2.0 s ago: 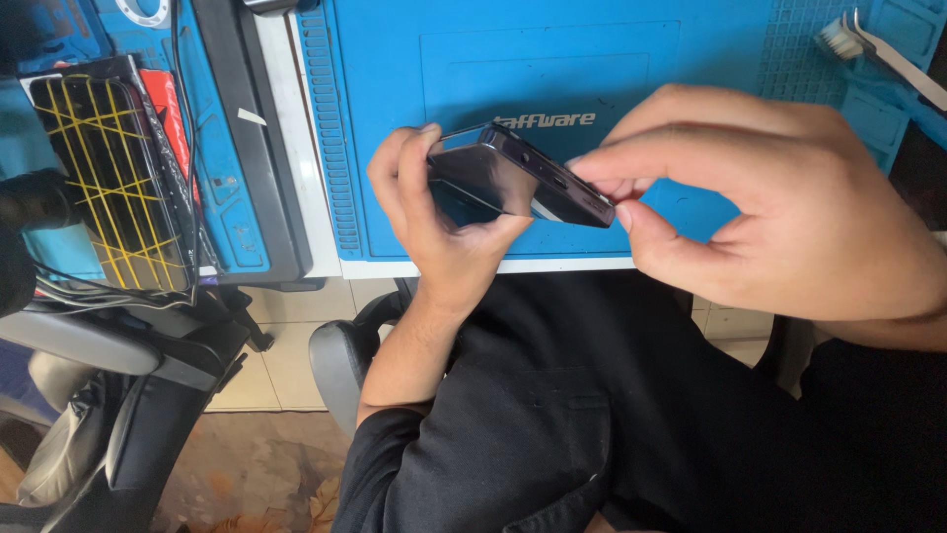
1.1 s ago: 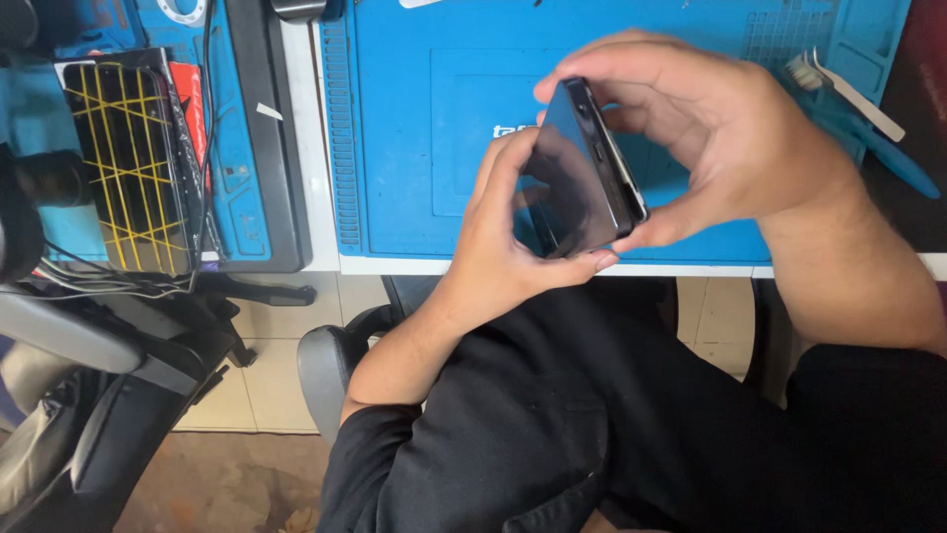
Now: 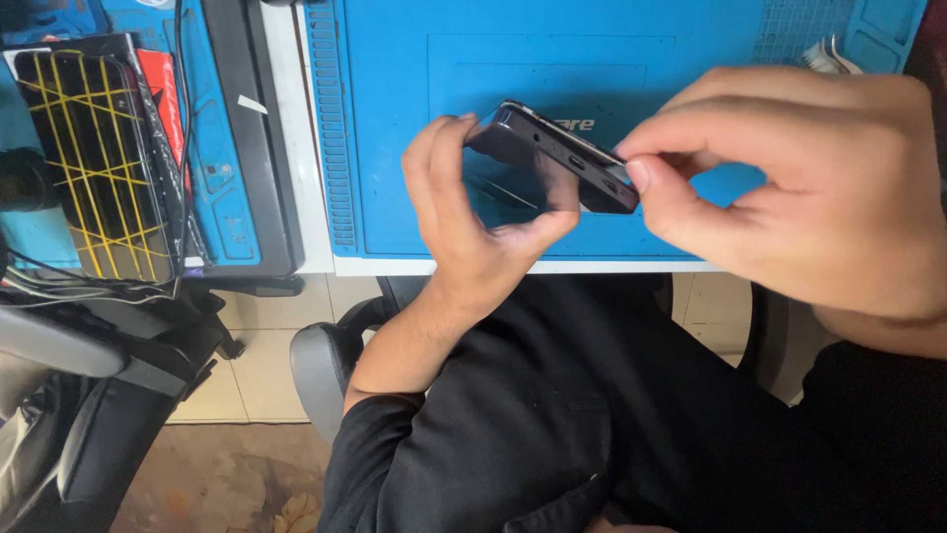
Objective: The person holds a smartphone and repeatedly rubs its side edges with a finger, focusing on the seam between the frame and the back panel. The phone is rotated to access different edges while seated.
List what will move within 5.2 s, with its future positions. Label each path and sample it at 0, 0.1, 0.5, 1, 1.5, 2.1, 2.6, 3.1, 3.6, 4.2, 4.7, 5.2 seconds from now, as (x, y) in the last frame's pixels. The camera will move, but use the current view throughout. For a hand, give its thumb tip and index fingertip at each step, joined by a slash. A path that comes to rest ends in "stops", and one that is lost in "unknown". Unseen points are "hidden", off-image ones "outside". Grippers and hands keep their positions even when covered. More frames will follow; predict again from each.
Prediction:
dark glossy smartphone: (542, 167) (541, 169) (540, 169) (540, 165) (535, 149) (529, 160) (542, 166) (546, 165) (550, 166) (524, 162) stops
left hand: (558, 190)/(468, 124) (557, 189)/(466, 122) (549, 172)/(461, 121) (566, 187)/(465, 128) (559, 182)/(458, 124) (551, 180)/(450, 125) (548, 174)/(458, 130) (552, 176)/(461, 128) (562, 180)/(466, 127) (555, 192)/(449, 123) (547, 183)/(447, 123) (548, 181)/(449, 123)
right hand: (636, 156)/(637, 140) (639, 159)/(642, 143) (648, 151)/(642, 131) (638, 141)/(635, 137) (645, 126)/(631, 118) (645, 200)/(635, 137) (651, 171)/(658, 153) (665, 166)/(681, 156) (697, 152)/(721, 172) (682, 168)/(709, 163) (620, 139)/(614, 122) (641, 148)/(611, 124)

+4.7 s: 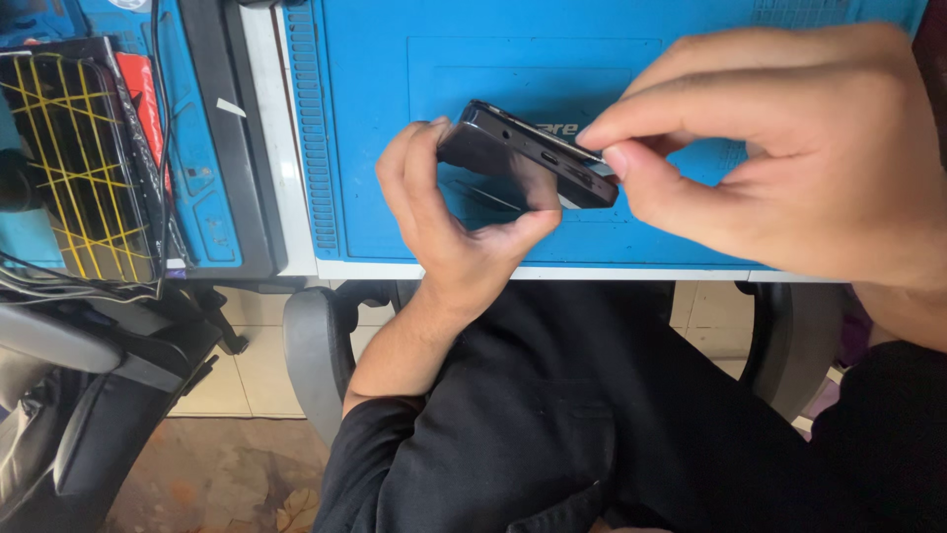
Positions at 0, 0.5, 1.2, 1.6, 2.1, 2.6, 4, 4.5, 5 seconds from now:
dark glossy smartphone: (518, 166) (519, 162) (532, 170) (531, 172) (536, 175) (537, 175) (535, 170) (529, 168) (527, 166)
left hand: (541, 185)/(440, 125) (543, 183)/(441, 125) (542, 181)/(452, 129) (529, 173)/(450, 128) (540, 178)/(455, 127) (538, 176)/(457, 129) stops
right hand: (611, 141)/(605, 124) (633, 151)/(602, 126) (640, 151)/(624, 129) (644, 149)/(619, 129) (649, 169)/(620, 135) (656, 171)/(626, 137) (645, 146)/(628, 122) (652, 145)/(620, 125) (650, 147)/(618, 122)

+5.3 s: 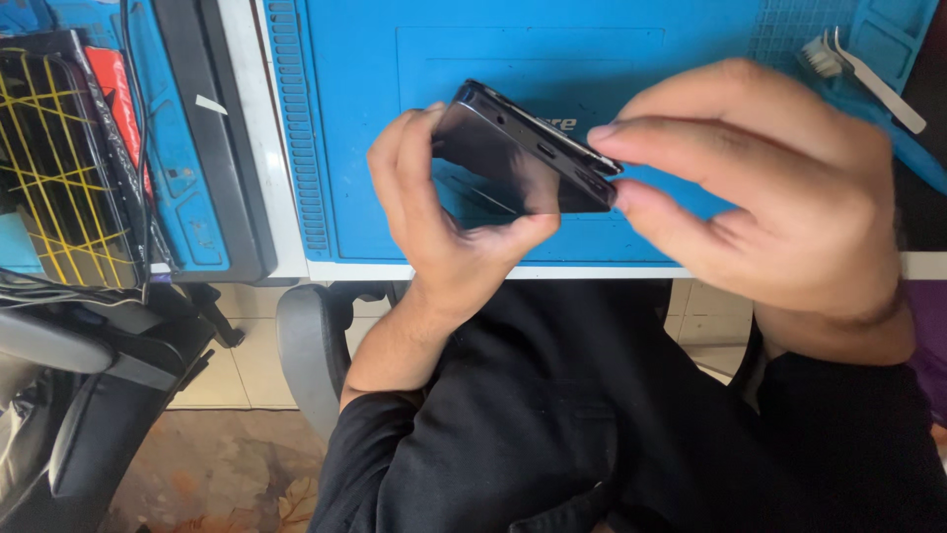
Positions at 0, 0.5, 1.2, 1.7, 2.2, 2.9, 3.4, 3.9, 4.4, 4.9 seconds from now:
dark glossy smartphone: (513, 157) (527, 166) (551, 171) (557, 182) (537, 157) (524, 151) (524, 145) (527, 155) (523, 148) (529, 153)
left hand: (538, 182)/(441, 111) (544, 182)/(439, 123) (553, 187)/(469, 119) (567, 217)/(504, 112) (565, 212)/(478, 114) (556, 193)/(451, 111) (564, 193)/(450, 105) (555, 187)/(449, 114) (557, 191)/(443, 110) (552, 187)/(440, 117)
right hand: (605, 179)/(607, 131) (642, 161)/(644, 139) (671, 175)/(678, 171) (666, 213)/(674, 216) (684, 168)/(686, 168) (629, 151)/(641, 130) (642, 159)/(639, 132) (628, 150)/(641, 132) (649, 159)/(645, 130) (650, 148)/(662, 133)

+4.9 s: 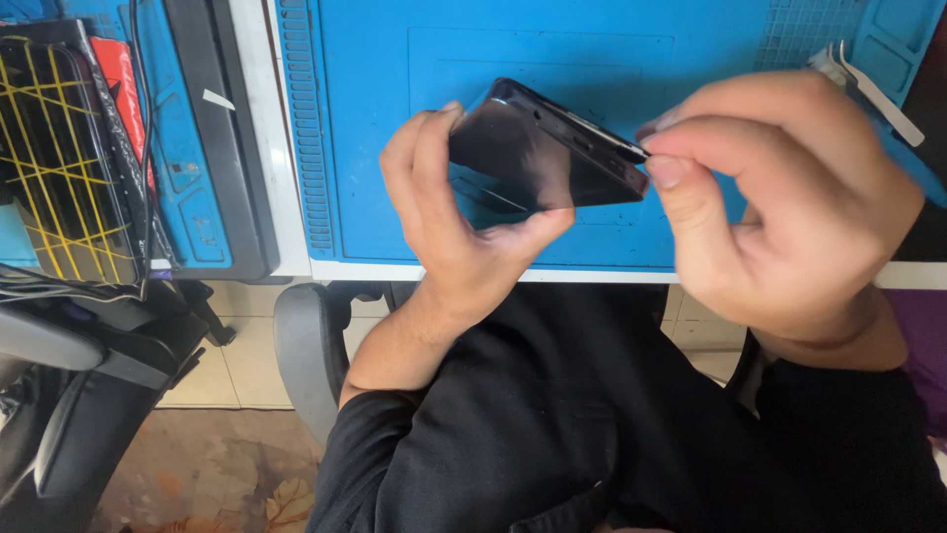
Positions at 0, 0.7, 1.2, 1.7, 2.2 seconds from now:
dark glossy smartphone: (536, 154) (519, 132) (524, 141) (522, 145) (517, 146)
left hand: (556, 189)/(450, 115) (564, 193)/(457, 107) (571, 196)/(456, 113) (572, 186)/(451, 104) (587, 201)/(459, 107)
right hand: (658, 149)/(670, 134) (641, 140)/(654, 146) (645, 142)/(651, 128) (623, 138)/(636, 124) (600, 170)/(614, 138)

